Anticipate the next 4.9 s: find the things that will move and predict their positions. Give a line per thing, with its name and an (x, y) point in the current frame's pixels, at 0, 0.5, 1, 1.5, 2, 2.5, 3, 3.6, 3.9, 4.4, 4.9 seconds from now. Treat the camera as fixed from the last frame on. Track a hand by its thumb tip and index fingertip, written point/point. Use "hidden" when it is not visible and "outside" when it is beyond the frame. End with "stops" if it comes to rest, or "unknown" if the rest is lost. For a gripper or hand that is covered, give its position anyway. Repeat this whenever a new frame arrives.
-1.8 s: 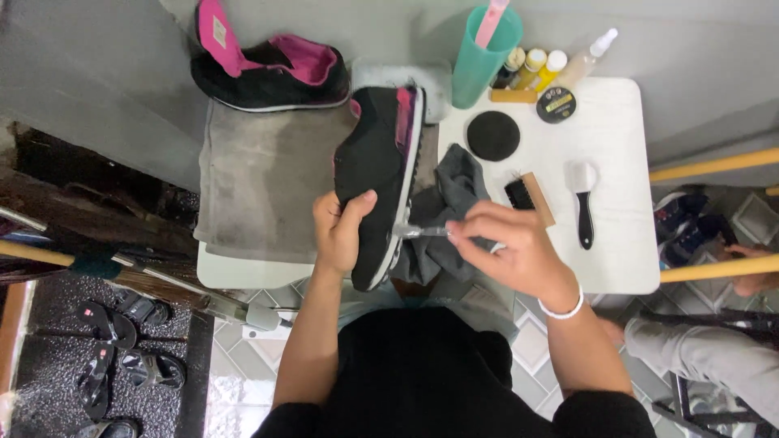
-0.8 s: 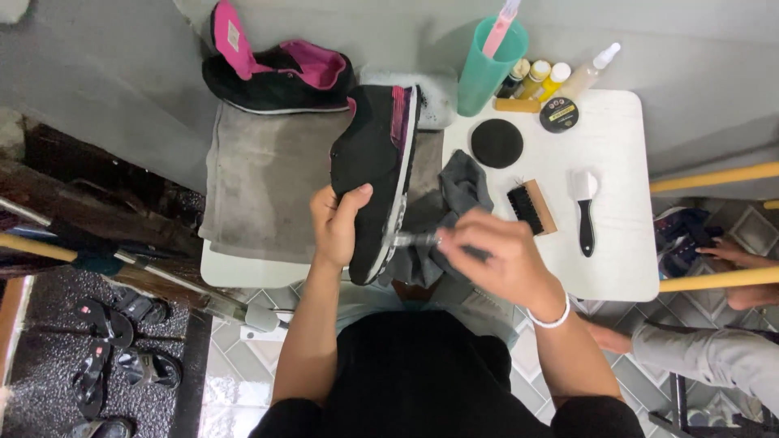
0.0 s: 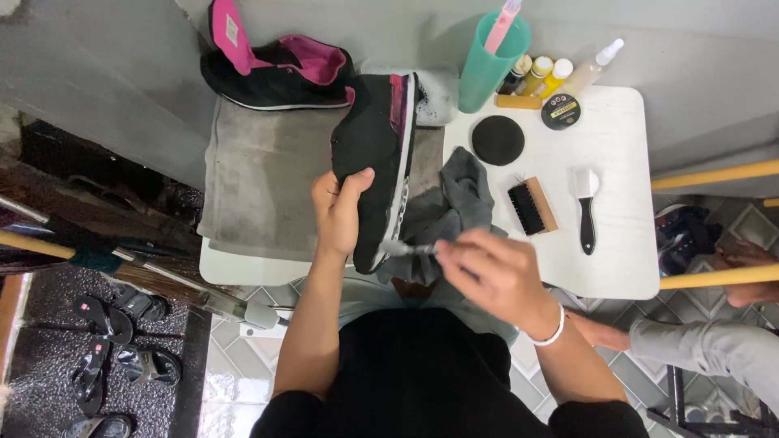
black and pink sneaker: (374, 167) (377, 161) (375, 162) (379, 168) (388, 173) (390, 179) (385, 182) (383, 178) (387, 183) (376, 175) (354, 166)
gray toothbrush: (422, 249) (424, 253) (429, 248) (425, 247) (432, 237) (432, 232) (449, 231) (447, 226) (445, 238) (443, 225) (420, 251)
left hand: (364, 172)/(364, 195) (367, 162)/(365, 193) (365, 162)/(362, 192) (368, 166)/(367, 185) (374, 166)/(365, 189) (380, 176)/(371, 200) (371, 196)/(369, 222) (375, 194)/(358, 236) (379, 196)/(357, 239) (371, 185)/(360, 223) (349, 168)/(353, 189)
right hand: (444, 250)/(450, 265) (449, 254)/(458, 270) (451, 250)/(460, 266) (447, 246)/(453, 263) (443, 237)/(447, 252) (441, 234)/(442, 247) (460, 232)/(468, 248) (469, 231)/(473, 245) (464, 234)/(475, 250) (464, 225)/(467, 241) (443, 252)/(449, 268)

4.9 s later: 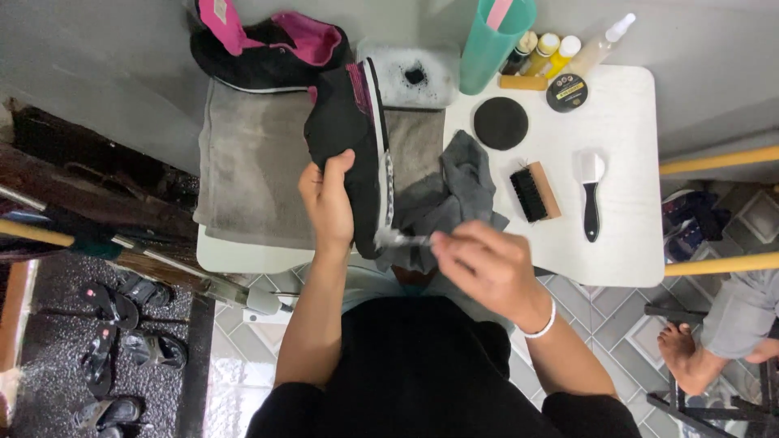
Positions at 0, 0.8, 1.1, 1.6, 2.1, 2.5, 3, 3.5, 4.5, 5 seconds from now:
black and pink sneaker: (351, 153) (363, 164) (364, 162) (375, 162) (386, 172) (382, 173) (382, 181) (384, 186) (380, 188) (384, 194)
gray toothbrush: (417, 241) (418, 244) (425, 241) (430, 243) (435, 241) (435, 236) (428, 239) (429, 223) (434, 229) (440, 222)
left hand: (345, 156)/(350, 178) (354, 160)/(354, 184) (353, 161)/(348, 184) (364, 173)/(360, 200) (373, 190)/(353, 224) (372, 192)/(352, 226) (367, 194)/(352, 224) (366, 185)/(366, 193) (368, 201)/(346, 238) (374, 207)/(350, 245)
right hand: (441, 242)/(447, 258) (437, 241)/(443, 258) (443, 239)/(449, 255) (444, 242)/(451, 257) (448, 238)/(449, 247) (445, 236)/(452, 251) (440, 240)/(444, 251) (435, 225)/(436, 236) (443, 230)/(451, 244) (451, 226)/(455, 242)

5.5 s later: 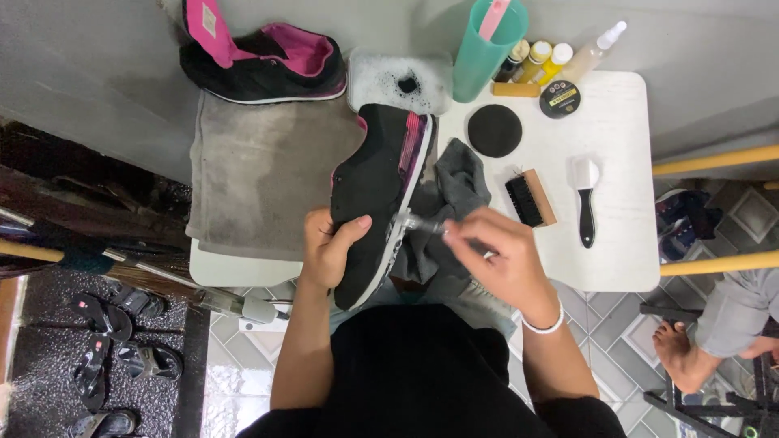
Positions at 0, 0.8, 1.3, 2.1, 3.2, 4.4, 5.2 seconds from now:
gray toothbrush: (436, 226) (443, 232) (438, 225) (422, 243) (453, 207) (447, 223) (446, 227)
left hand: (366, 215)/(343, 250) (373, 223)/(347, 259) (370, 208)/(354, 236) (373, 212)/(370, 189) (369, 220)/(347, 256) (380, 223)/(352, 257) (371, 215)/(356, 243)
right hand: (445, 230)/(451, 247) (451, 231)/(454, 249) (443, 228)/(444, 234) (430, 243)/(432, 252) (469, 209)/(473, 228) (465, 224)/(471, 242) (463, 229)/(463, 244)

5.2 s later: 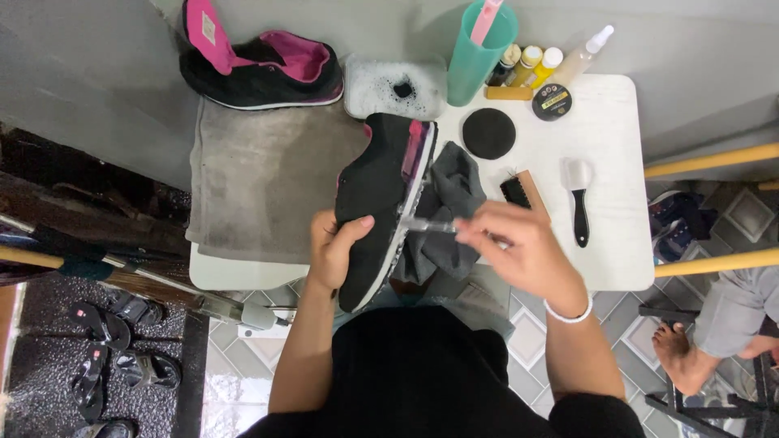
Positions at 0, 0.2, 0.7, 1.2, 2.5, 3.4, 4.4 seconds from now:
black and pink sneaker: (382, 206) (381, 211) (386, 212) (349, 187) (362, 194) stops
gray toothbrush: (442, 226) (442, 218) (442, 202) (424, 204) (412, 199) stops
left hand: (368, 216)/(353, 244) (365, 202)/(359, 219) (348, 197)/(375, 190) (339, 195)/(344, 224) (322, 395)/(334, 378) (389, 257)/(404, 246) (387, 194)/(344, 172)
right hand: (458, 228)/(458, 242) (452, 218)/(453, 231) (447, 212)/(448, 231) (436, 219)/(432, 213) (423, 210)/(421, 209) (423, 210)/(420, 209) (424, 212)/(424, 214)

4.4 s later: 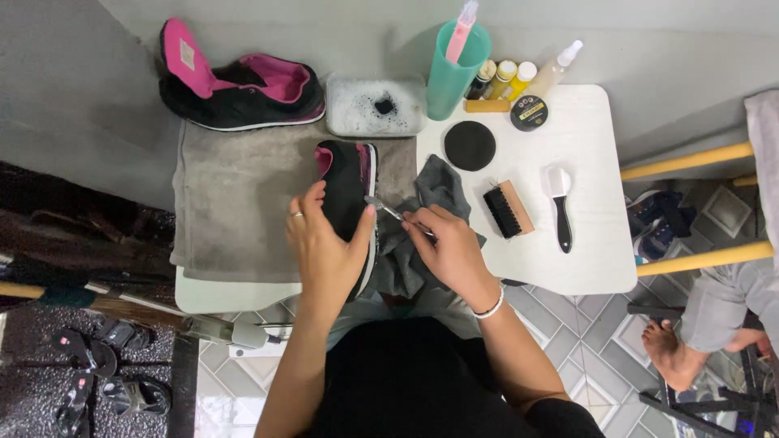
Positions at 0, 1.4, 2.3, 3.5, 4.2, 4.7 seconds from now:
black and pink sneaker: (348, 207) (343, 211) (337, 212) (351, 191) (343, 187) (351, 188)
gray toothbrush: (397, 214) (440, 263) (438, 241) (372, 263) (371, 257) (371, 238)
left hand: (369, 211)/(325, 191) (341, 196)/(339, 197) (325, 190)/(334, 212) (342, 155)/(341, 175) (342, 143)/(340, 158) (341, 141)/(334, 159)
right hand: (407, 226)/(407, 228) (448, 271)/(444, 268) (445, 248)/(443, 244) (388, 262)/(383, 261) (389, 258)/(387, 268) (381, 249)/(384, 262)

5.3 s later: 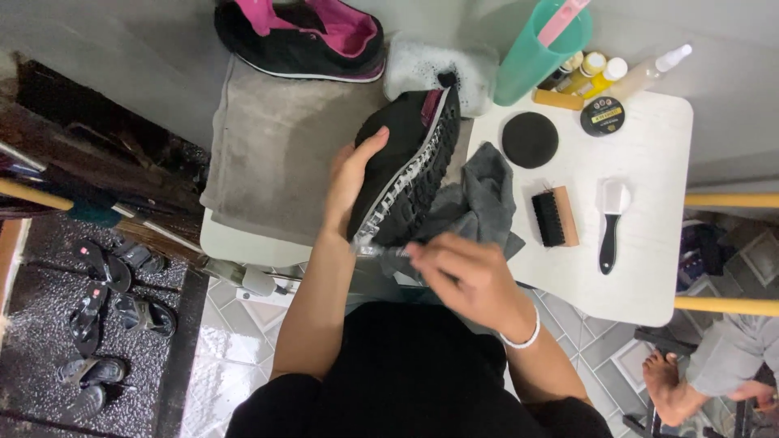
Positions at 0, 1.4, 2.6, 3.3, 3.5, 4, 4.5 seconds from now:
black and pink sneaker: (403, 167) (384, 165) (388, 163) (384, 162) (386, 162) (392, 167) (393, 171)
gray toothbrush: (397, 252) (413, 258) (423, 256) (437, 241) (436, 242) (425, 260) (426, 254)
left hand: (409, 112)/(371, 131) (380, 128)/(383, 150) (383, 132)/(384, 159) (376, 154)/(381, 172) (377, 154)/(383, 172) (380, 137)/(386, 161) (384, 133)/(383, 150)
right hand: (416, 252)/(418, 265) (437, 258)/(433, 270) (441, 252)/(444, 267) (450, 257)/(449, 270) (451, 257)/(452, 272) (449, 257)/(444, 268) (440, 256)/(435, 267)

